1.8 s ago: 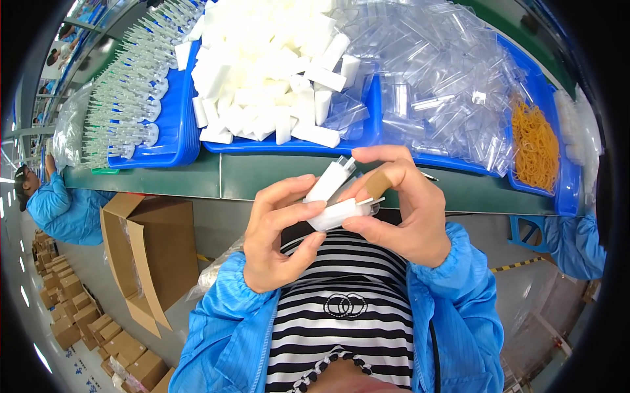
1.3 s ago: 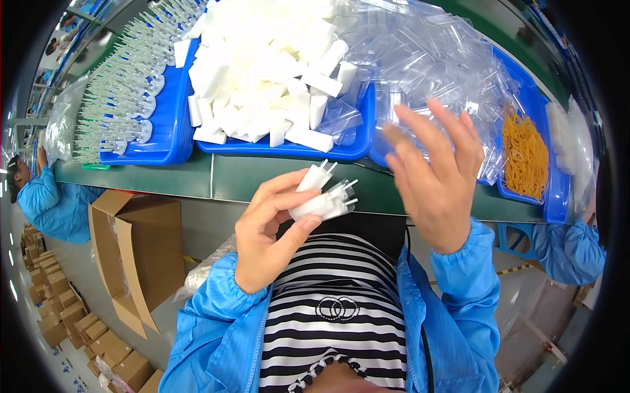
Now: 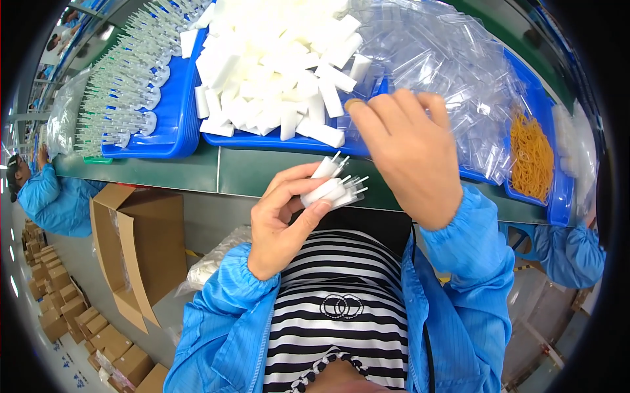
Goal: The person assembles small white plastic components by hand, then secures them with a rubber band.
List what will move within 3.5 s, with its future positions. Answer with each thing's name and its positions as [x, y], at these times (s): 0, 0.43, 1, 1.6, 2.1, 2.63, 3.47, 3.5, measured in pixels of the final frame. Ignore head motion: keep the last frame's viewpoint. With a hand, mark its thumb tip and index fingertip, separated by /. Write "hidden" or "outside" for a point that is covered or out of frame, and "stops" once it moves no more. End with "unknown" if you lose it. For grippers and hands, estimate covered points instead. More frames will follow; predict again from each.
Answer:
bundle of white foam wedges in clear sleeves: [332, 185] [332, 182] [335, 183] [335, 189] [336, 188] [331, 183] [342, 203] [344, 206]
clear plastic sleeve: hidden [376, 164] [376, 179] [375, 185] [363, 187] [356, 182] hidden hidden
left hand: [328, 204]/[327, 179] [331, 201]/[331, 177] [333, 204]/[334, 180] [335, 203]/[334, 184] [331, 207]/[329, 186] [325, 206]/[327, 176] [330, 244]/[323, 199] [333, 245]/[329, 204]
right hand: [378, 137]/[369, 117] [362, 176]/[378, 133] [364, 187]/[379, 166] [358, 193]/[373, 172] [354, 195]/[368, 172] [363, 186]/[369, 160] [366, 232]/[375, 206] [364, 234]/[372, 209]

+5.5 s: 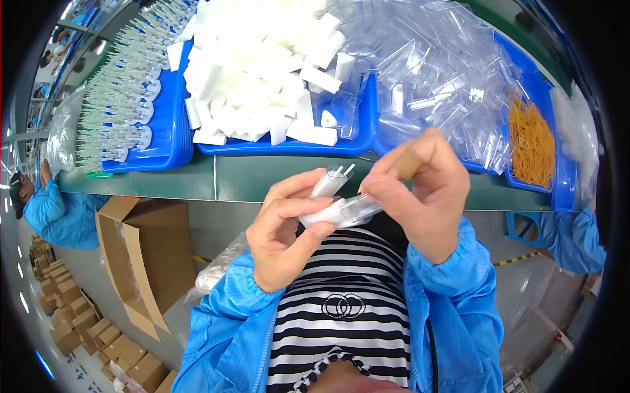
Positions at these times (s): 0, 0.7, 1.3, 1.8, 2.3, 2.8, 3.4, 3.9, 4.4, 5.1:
bundle of white foam wedges in clear sleeves: [332, 200] [332, 202] [330, 194] [329, 188] [321, 196] [330, 194] [324, 211] [312, 206] [292, 191] [343, 229]
clear plastic sleeve: [360, 206] [350, 208] [353, 195] [337, 192] hidden hidden hidden hidden hidden hidden
black metal tweezers: [433, 177] [433, 177] [433, 177] [433, 177] [433, 177] [433, 177] [433, 177] [386, 176] [372, 221] [407, 202]
left hand: [332, 226]/[328, 201] [334, 220]/[329, 202] [329, 217]/[326, 189] [310, 220]/[305, 181] [308, 236]/[289, 175] [325, 221]/[332, 173] [336, 224]/[347, 190] [341, 229]/[341, 197] [332, 197]/[318, 179] [370, 255]/[362, 229]
right hand: [362, 180]/[398, 171] [344, 190]/[389, 182] [337, 184]/[370, 170] [361, 173]/[380, 148] [339, 203]/[353, 175] [346, 222]/[344, 171] [342, 241]/[338, 195] [402, 188]/[404, 174] [377, 231]/[381, 216] [383, 217]/[394, 192]

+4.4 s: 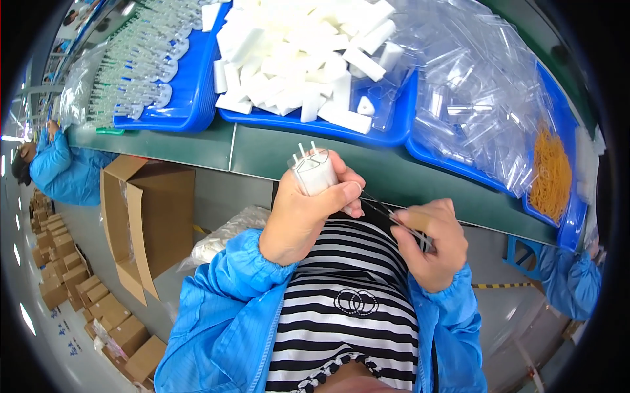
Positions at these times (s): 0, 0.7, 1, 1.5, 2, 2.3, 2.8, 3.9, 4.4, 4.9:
bundle of white foam wedges in clear sleeves: [314, 173] [358, 221] [358, 221] [355, 227] [353, 224] [359, 232] [355, 226] [355, 232] [373, 227] [361, 219]
black metal tweezers: [397, 219] [438, 206] [434, 215] [435, 207] [438, 209] [434, 209] [440, 218] [433, 214] [449, 211] [437, 216]
left hand: [355, 187]/[343, 165] [382, 253]/[377, 224] [382, 251]/[377, 226] [375, 262]/[374, 240] [372, 257]/[373, 243] [373, 266]/[375, 250] [374, 259]/[375, 245] [373, 266]/[375, 252] [385, 254]/[393, 223] [383, 243]/[377, 206]
right hand: [393, 229]/[401, 215] [404, 217]/[420, 192] [396, 221]/[405, 207] [403, 218]/[413, 198] [404, 214]/[416, 199] [400, 221]/[408, 203] [397, 225]/[411, 214] [402, 223]/[412, 207] [422, 214]/[442, 197] [416, 220]/[438, 199]

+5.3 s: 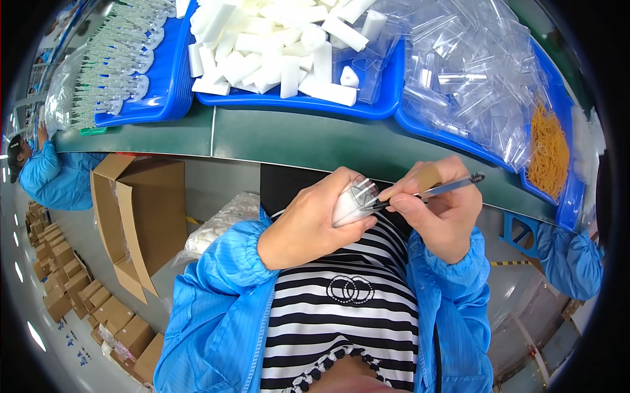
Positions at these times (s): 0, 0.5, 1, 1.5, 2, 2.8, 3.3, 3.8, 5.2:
bundle of white foam wedges in clear sleeves: [354, 201] [354, 200] [357, 205] [356, 201] [360, 201] [329, 176] [343, 182] [392, 185] [374, 200]
black metal tweezers: [424, 195] [432, 193] [430, 195] [431, 196] [445, 190] [432, 169] [422, 154] [411, 138] [411, 138]
left hand: [371, 222]/[364, 185] [371, 220]/[363, 183] [370, 222]/[365, 183] [365, 215]/[362, 177] [370, 223]/[366, 171] [351, 197]/[339, 149] [369, 205]/[362, 164] [418, 209]/[414, 169] [403, 230]/[409, 199]
right hand: [392, 201]/[405, 186] [400, 195]/[417, 180] [398, 198]/[411, 183] [398, 197]/[413, 185] [420, 187]/[445, 174] [451, 174]/[428, 155] [399, 211]/[417, 156] [388, 210]/[407, 152] [551, 128]/[556, 131]

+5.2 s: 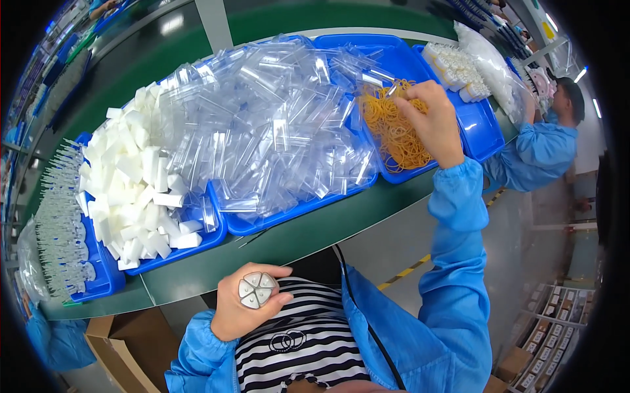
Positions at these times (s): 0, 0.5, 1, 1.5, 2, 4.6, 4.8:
bundle of white foam wedges in clear sleeves: [256, 290] [228, 293] [266, 300] [268, 324] [232, 292] [261, 290] [263, 288]
yellow rubber band: [396, 94] [277, 273] [255, 284] [285, 269] [235, 288] [258, 286] [260, 282]
left hand: [293, 297]/[284, 273] [273, 285]/[251, 276] [276, 307]/[264, 289] [284, 317]/[265, 313] [256, 304]/[244, 289] [266, 312]/[240, 266] [267, 315]/[234, 268]
right hand: [398, 104]/[405, 101] [283, 284]/[282, 277] [268, 316]/[250, 279] [294, 258]/[326, 173] [297, 330]/[271, 294] [285, 310]/[258, 259] [286, 313]/[262, 257]

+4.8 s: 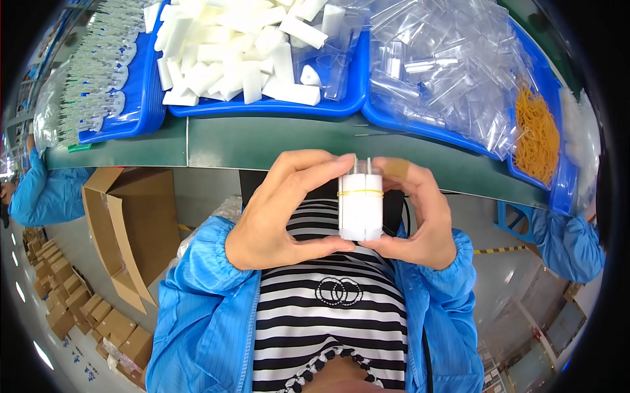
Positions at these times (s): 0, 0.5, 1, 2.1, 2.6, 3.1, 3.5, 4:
bundle of white foam wedges in clear sleeves: [360, 201] [364, 211] [577, 167] hidden hidden hidden hidden hidden
yellow rubber band: [360, 193] [364, 211] hidden hidden hidden hidden hidden hidden
clear plastic base with prongs: hidden hidden hidden hidden [100, 134] [188, 110] [189, 113] [202, 114]
white foam wedge: [162, 15] [162, 15] [162, 15] [162, 15] [162, 15] [162, 15] [165, 12] outside
left hand: [340, 235]/[352, 159] [342, 234]/[367, 187] [332, 189]/[351, 164] [121, 104]/[110, 98] [119, 144]/[99, 143] [214, 128]/[177, 131] [213, 127]/[175, 130] [226, 130]/[193, 130]
right hand: [360, 242]/[378, 163] [370, 248]/[370, 161] [576, 164]/[584, 171] [573, 221]/[575, 208] [302, 44]/[250, 18] [171, 27]/outside [178, 13]/outside outside

